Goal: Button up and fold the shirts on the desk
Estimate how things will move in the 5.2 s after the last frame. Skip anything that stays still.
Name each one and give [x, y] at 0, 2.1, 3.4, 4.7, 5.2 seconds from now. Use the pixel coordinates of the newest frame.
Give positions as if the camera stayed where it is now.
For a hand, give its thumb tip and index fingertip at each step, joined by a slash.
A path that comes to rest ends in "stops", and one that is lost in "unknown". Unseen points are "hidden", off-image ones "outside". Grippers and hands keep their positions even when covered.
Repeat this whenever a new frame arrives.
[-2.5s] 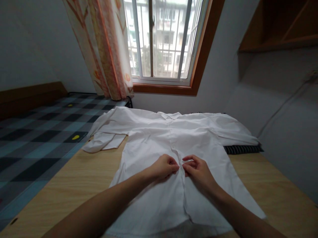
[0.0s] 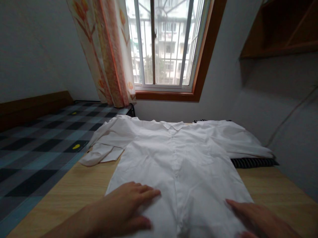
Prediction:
white button-up shirt: [176, 172] [175, 163] [179, 168] [174, 166] [171, 164]
left hand: [150, 225]/[163, 194] [193, 171]/[190, 153] [242, 181]/[240, 178] [186, 177]/[186, 164] [179, 150]/[178, 147]
right hand: [241, 226]/[228, 202] [253, 121]/[256, 124] [245, 164]/[228, 155] [216, 129]/[215, 131] [219, 131]/[220, 129]

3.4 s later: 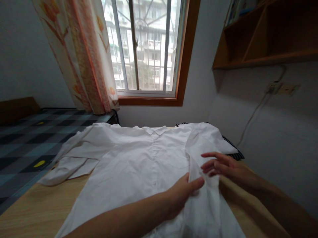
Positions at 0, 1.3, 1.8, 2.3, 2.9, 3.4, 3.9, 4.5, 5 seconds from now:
white button-up shirt: [154, 176] [154, 173] [154, 171] [152, 164] [156, 166] [155, 171] [155, 175] stops
left hand: [207, 181]/[209, 178] [160, 184]/[164, 170] [157, 157]/[158, 153] [197, 128]/[195, 130] [186, 140]/[184, 134] [153, 237]/[167, 202] [133, 228]/[149, 202] unknown
right hand: [211, 164]/[200, 157] [194, 132]/[194, 134] [197, 134]/[199, 132] [201, 138]/[202, 132] [207, 139]/[207, 135] [188, 145]/[189, 138] [190, 145]/[193, 140] [181, 166]/[180, 157] [181, 166]/[181, 157]

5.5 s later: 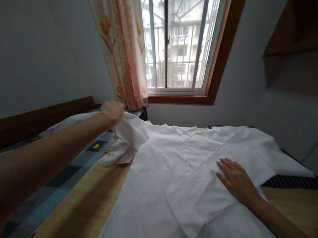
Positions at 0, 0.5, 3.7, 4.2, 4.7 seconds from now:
left hand: [125, 113]/[122, 114] [141, 135]/[148, 129] [148, 126]/[150, 127] [162, 142]/[161, 134] [155, 139]/[151, 131]
right hand: [218, 173]/[216, 164] [202, 178]/[196, 165] unknown

